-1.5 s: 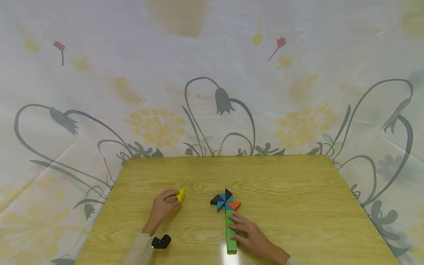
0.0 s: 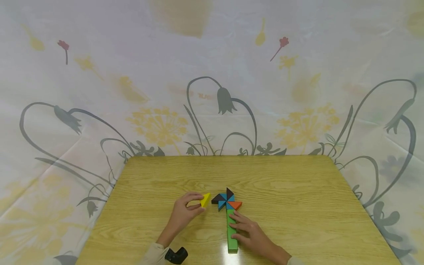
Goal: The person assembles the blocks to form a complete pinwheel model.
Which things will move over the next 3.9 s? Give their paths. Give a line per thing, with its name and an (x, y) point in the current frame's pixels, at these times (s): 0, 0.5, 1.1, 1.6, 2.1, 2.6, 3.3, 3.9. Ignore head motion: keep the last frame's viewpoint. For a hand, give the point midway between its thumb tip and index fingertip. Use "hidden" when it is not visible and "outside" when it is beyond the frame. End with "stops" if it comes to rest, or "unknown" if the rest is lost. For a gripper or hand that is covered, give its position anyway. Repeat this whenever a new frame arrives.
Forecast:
yellow triangular block: (206, 200) (214, 204) (219, 212) (220, 215) (222, 213) (224, 211) stops
left hand: (207, 202) (215, 206) (221, 213) (223, 217) (225, 214) (226, 212) stops

